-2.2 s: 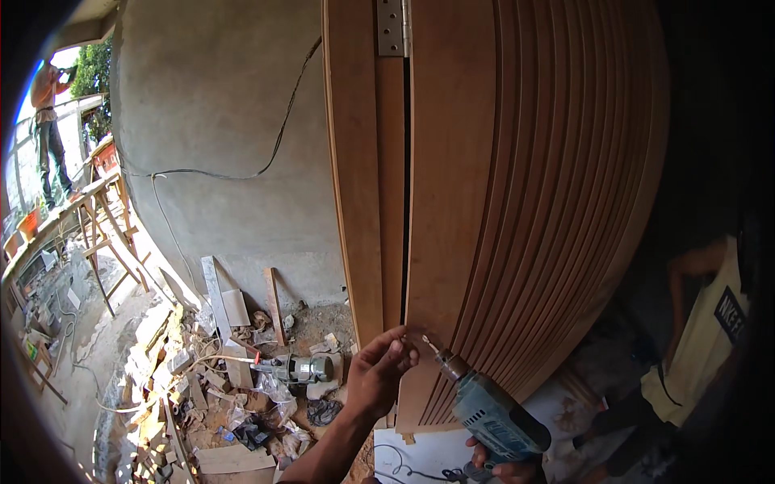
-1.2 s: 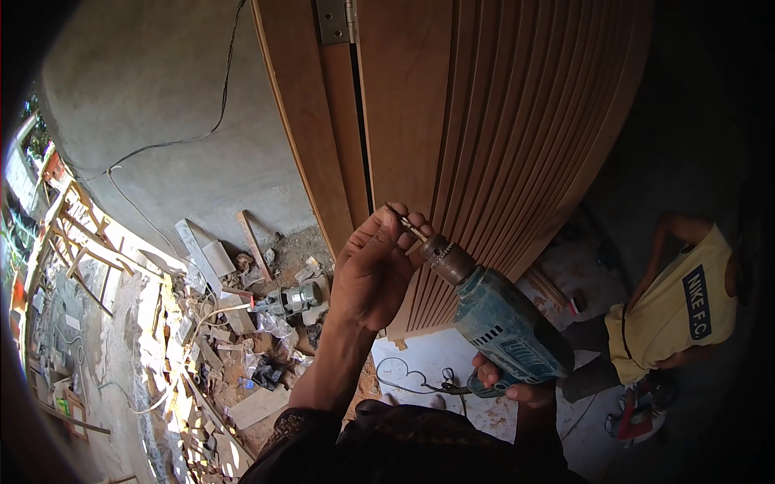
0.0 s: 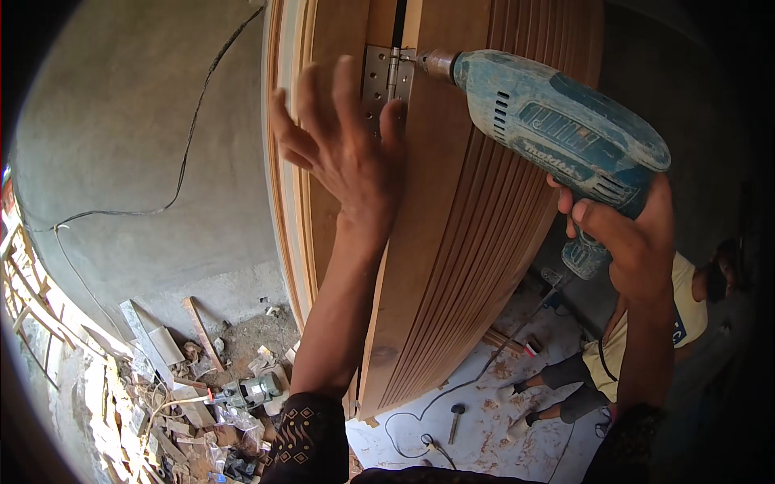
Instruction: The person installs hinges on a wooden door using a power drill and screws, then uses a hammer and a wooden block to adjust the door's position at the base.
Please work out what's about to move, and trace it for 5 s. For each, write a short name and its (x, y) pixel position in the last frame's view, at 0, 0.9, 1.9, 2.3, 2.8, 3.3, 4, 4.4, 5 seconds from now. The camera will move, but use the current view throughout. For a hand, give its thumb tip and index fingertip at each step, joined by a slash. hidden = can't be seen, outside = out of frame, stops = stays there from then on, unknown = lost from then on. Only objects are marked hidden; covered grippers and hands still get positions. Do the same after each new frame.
teal power drill: (557, 131) (557, 117) (566, 111) (566, 112) (566, 108) (568, 111) (566, 108) (578, 112) (565, 108)
left hand: (392, 102)/(358, 64) (374, 98)/(295, 54) (382, 63)/(389, 43) (386, 64)/(389, 45) (383, 65)/(379, 42) (385, 59)/(387, 46) (377, 119)/(384, 101) (482, 58)/(534, 71) (445, 19)/(527, 33)
right hand: (586, 203)/(582, 151) (593, 197)/(589, 142) (607, 190)/(606, 127) (606, 190)/(604, 126) (609, 184)/(605, 123) (609, 191)/(608, 128) (608, 187)/(603, 125) (613, 190)/(615, 126) (613, 194)/(614, 168)

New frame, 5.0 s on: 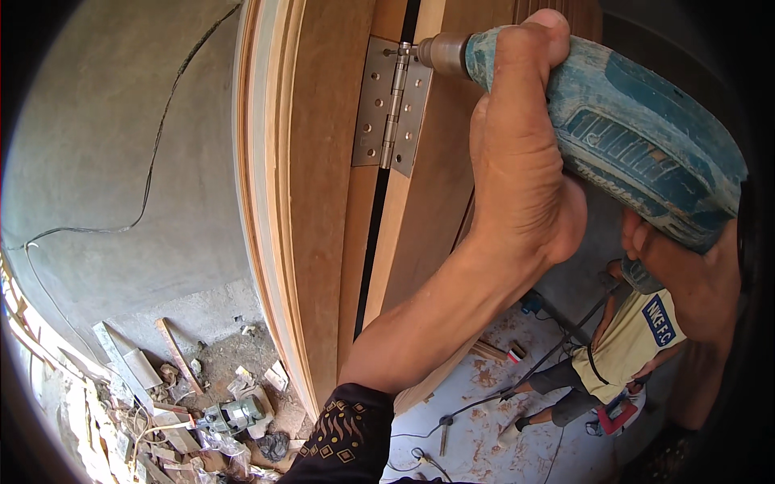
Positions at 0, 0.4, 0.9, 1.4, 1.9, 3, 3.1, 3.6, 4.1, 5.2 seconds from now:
teal power drill: (618, 131) (608, 126) (609, 113) (619, 110) (607, 77) (625, 180) (612, 236) (528, 385) (476, 447) outside
left hand: outside/(589, 37) (496, 15)/(557, 43) (523, 12)/(563, 53) (505, 15)/(550, 47) outside/(518, 6) (571, 90)/(586, 90) (594, 162)/(599, 153) (527, 356)/(521, 346) (425, 468)/(422, 467) (338, 473)/(336, 470)
right hand: (646, 224)/(645, 193) (648, 223)/(639, 188) (655, 211)/(642, 166) (662, 186)/(651, 108) (655, 145)/(633, 38) (641, 246)/(638, 142) (621, 294)/(633, 201) (519, 429)/(535, 364) (488, 467)/(483, 439) outside

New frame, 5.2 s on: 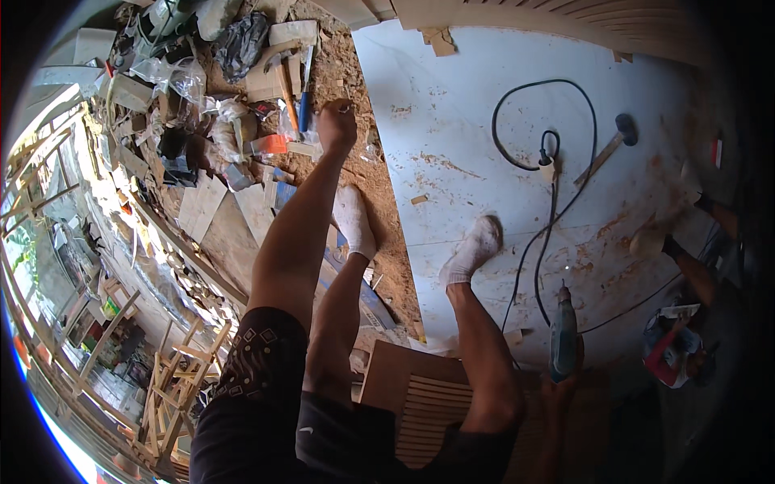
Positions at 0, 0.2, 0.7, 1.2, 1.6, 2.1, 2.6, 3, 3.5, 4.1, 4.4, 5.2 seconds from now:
teal power drill: (563, 339) (526, 326) (521, 311) (525, 305) (525, 318) hidden hidden hidden hidden hidden hidden hidden
left hand: (335, 113)/(336, 105) (331, 86)/(333, 84) (337, 87)/(335, 83) (331, 94)/(327, 95) (328, 172)/(330, 169) unknown
right hand: (478, 240)/(481, 234) (466, 222)/(465, 223) (451, 226)/(461, 221) (515, 337)/(537, 295) (518, 370)/(547, 322) unknown

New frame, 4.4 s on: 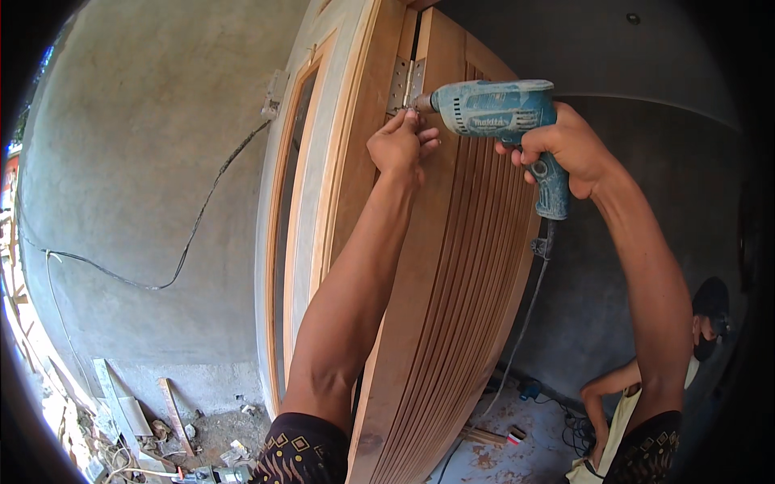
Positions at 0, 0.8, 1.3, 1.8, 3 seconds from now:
teal power drill: (496, 111) (497, 110) (494, 110) (508, 127) (555, 192)
left hand: (414, 114)/(414, 111) (415, 115)/(415, 112) (367, 112)/(340, 91) (394, 118)/(385, 67) (459, 142)/(480, 97)
right hand: (525, 153)/(504, 124) (532, 154)/(502, 130) (522, 152)/(508, 143) (511, 152)/(505, 146) (517, 162)/(512, 155)

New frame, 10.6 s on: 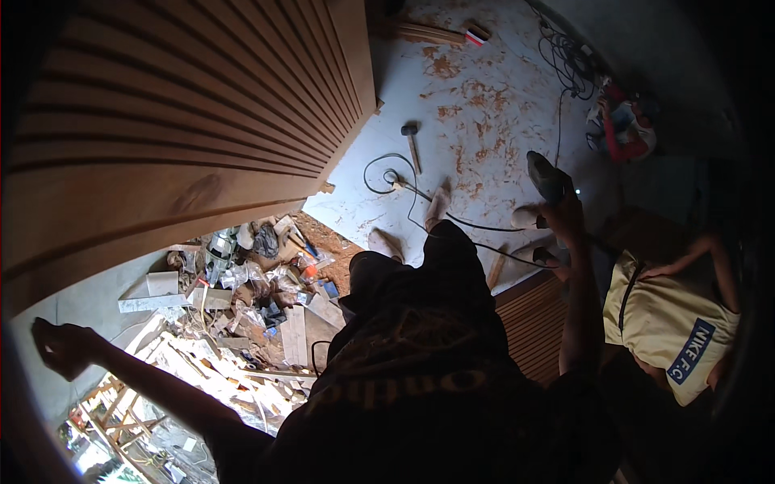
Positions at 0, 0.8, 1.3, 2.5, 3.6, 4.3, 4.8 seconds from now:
teal power drill: (547, 179) (557, 135) (533, 131) (534, 91) (512, 76) (385, 202) (349, 211)
small metal screw: hidden hidden hidden hidden (422, 92) (227, 292) (166, 250)
left hand: (40, 312)/(39, 318) (407, 141)/(407, 133) (473, 47)/(469, 46) (476, 40)/(475, 40) (430, 92)/(413, 85) (228, 310)/(214, 291) (166, 263)/(156, 245)
right hand: (544, 208)/(550, 180) (560, 150)/(560, 130) (537, 135)/(538, 132) (541, 92)/(542, 92) (554, 93)/(523, 80) (458, 244)/(392, 210) (423, 277)/(353, 209)

